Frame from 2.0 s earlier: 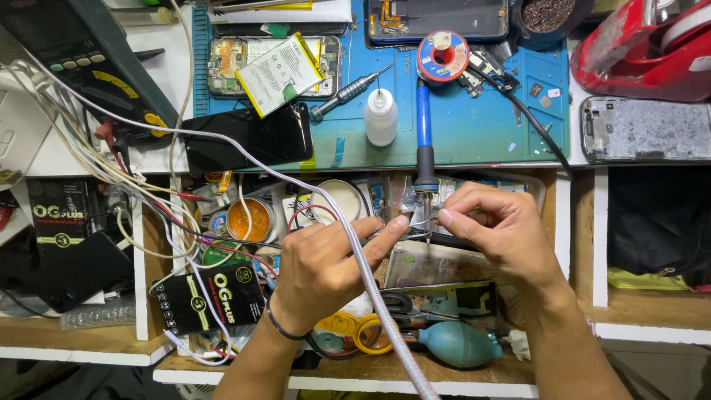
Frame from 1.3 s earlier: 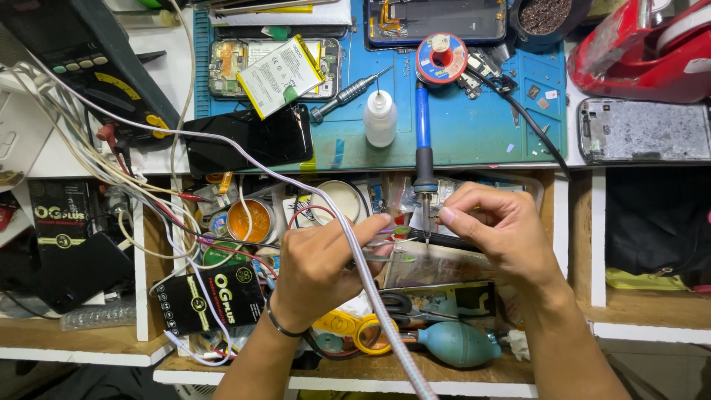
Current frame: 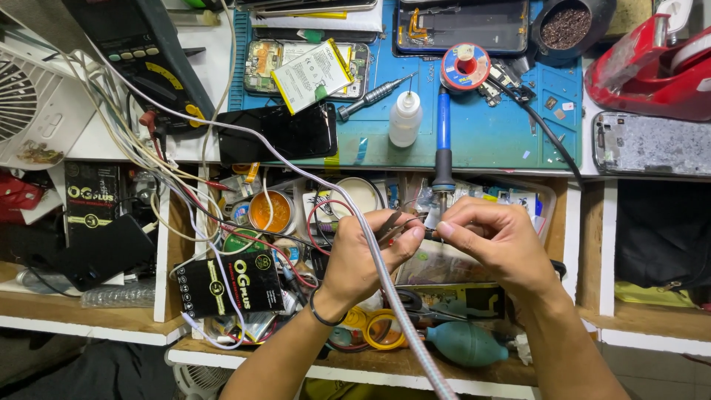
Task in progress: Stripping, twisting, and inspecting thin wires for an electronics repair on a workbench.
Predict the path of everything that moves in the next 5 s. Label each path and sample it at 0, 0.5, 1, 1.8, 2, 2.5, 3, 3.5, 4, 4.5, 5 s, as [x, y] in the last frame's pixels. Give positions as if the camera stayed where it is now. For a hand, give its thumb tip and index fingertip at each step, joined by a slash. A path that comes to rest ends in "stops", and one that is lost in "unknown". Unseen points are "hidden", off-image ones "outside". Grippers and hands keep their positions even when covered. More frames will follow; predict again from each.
small thin black flex cable: [431, 231] [429, 231] [426, 230] [452, 243] [450, 243] [454, 242] [454, 243] [467, 239] [462, 225] [453, 232] [453, 231]
metal tweezers: [390, 226] [390, 225] [386, 222] [411, 228] [411, 230] [413, 230] [413, 228] [402, 215] [410, 231] stops
short piece of solder wire: [411, 202] [415, 203] [418, 207] [439, 214] [440, 214] [445, 219] [445, 217] [433, 192] [429, 220] [420, 216] [419, 219]
left hand: [424, 232]/[425, 229] [421, 230]/[424, 229] [418, 227]/[419, 228] [437, 241]/[436, 250] [436, 242]/[436, 251] [434, 243]/[433, 249] [435, 241]/[435, 244] [407, 227]/[426, 208] [407, 228]/[422, 218] [397, 226]/[411, 213] [394, 225]/[407, 211]
right hand: [438, 228]/[435, 239] [436, 229]/[433, 241] [438, 228]/[425, 224] [465, 242]/[460, 241] [462, 244]/[457, 248] [464, 243]/[457, 252] [463, 243]/[457, 252] [473, 234]/[469, 244] [471, 221]/[470, 234] [462, 228]/[461, 237] [460, 230]/[460, 239]

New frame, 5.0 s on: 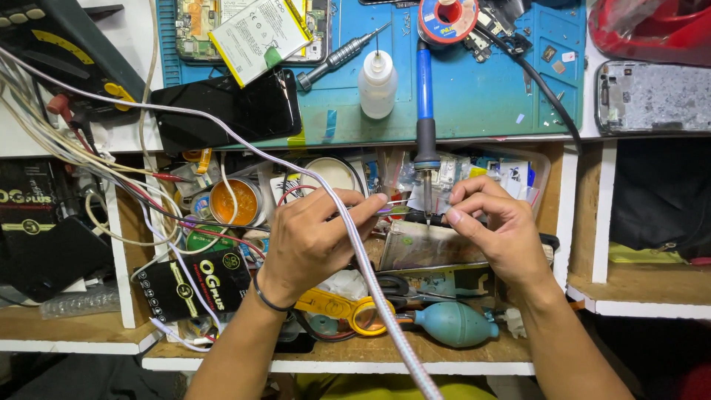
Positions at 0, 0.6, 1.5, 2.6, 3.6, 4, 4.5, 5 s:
short piece of solder wire: [400, 208] [405, 210] [412, 211] stops
left hand: [372, 216]/[386, 200] [382, 221]/[393, 209] [384, 219]/[401, 212] stops

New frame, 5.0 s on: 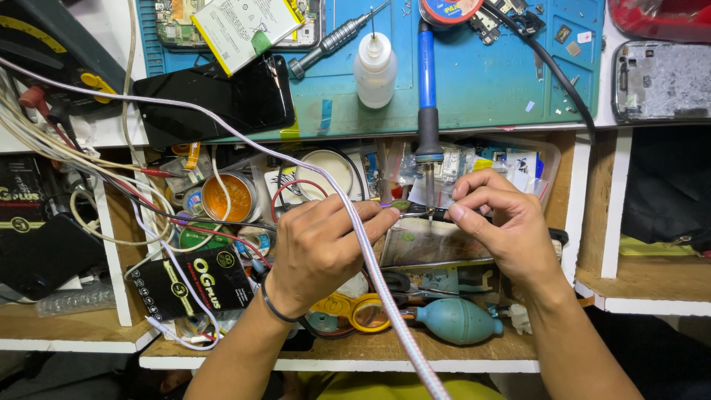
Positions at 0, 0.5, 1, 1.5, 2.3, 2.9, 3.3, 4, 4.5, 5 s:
left hand: [385, 220]/[401, 212] [382, 220]/[399, 214] [384, 219]/[400, 214] [384, 219]/[400, 214] [384, 219]/[399, 216] [385, 220]/[399, 214] [384, 217]/[397, 213] [376, 216]/[386, 213] [382, 215]/[398, 214] [382, 215]/[397, 211]

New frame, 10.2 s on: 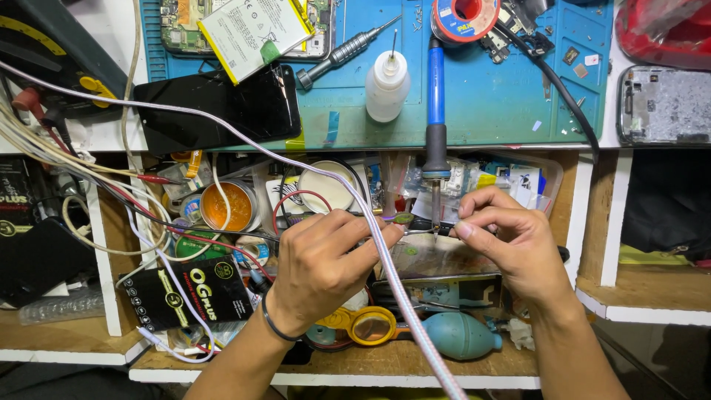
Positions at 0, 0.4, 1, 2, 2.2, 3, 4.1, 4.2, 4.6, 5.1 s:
small thin black flex cable: [448, 226] [447, 225] [447, 225] [447, 226] [448, 226] [451, 226] [500, 199] [502, 192] [499, 179] [498, 184]
short piece of solder wire: [418, 232] [418, 233] [415, 230] [415, 230] [414, 230] [420, 235] [413, 247] [411, 246] [402, 248] [403, 244]
left hand: [383, 234]/[400, 230] [385, 238]/[402, 232] [383, 235]/[400, 228] [383, 235]/[400, 229] [382, 235]/[399, 229] [388, 237]/[402, 235] [384, 253]/[390, 234] [379, 254]/[385, 234] [370, 253]/[376, 234] [368, 252]/[374, 231]
right hand: [456, 228]/[453, 233] [457, 228]/[453, 234] [456, 228]/[453, 235] [458, 228]/[455, 236] [457, 228]/[454, 235] [461, 225]/[453, 228] [517, 207]/[500, 210] [519, 202]/[502, 204] [512, 193]/[501, 194] [506, 196]/[499, 192]

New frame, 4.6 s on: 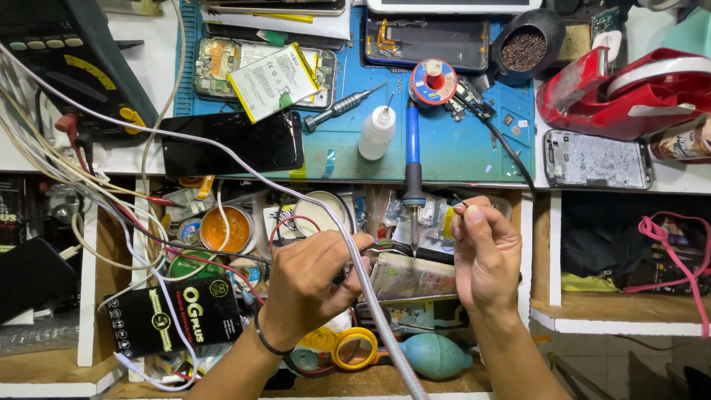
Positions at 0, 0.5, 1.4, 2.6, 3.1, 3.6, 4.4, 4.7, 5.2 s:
yellow magnifying glass: [344, 347] [344, 347] [344, 347] [433, 263] [439, 276] [442, 287] stops
small thin black flex cable: [462, 203] [462, 208] [471, 199] hidden [454, 237] stops
metal tweezers: [375, 249] [377, 247] [353, 252] [294, 255] stops
left hand: [365, 256]/[370, 240] [364, 254]/[368, 238] [321, 252]/[323, 259] [402, 292]/[395, 263] [403, 278]/[390, 255] [381, 282]/[394, 265] stops
right hand: [473, 214]/[464, 214] [468, 217]/[463, 214] [485, 208]/[481, 222] [469, 229]/[461, 235] [465, 241]/[459, 242] [463, 244]/[458, 245] stops

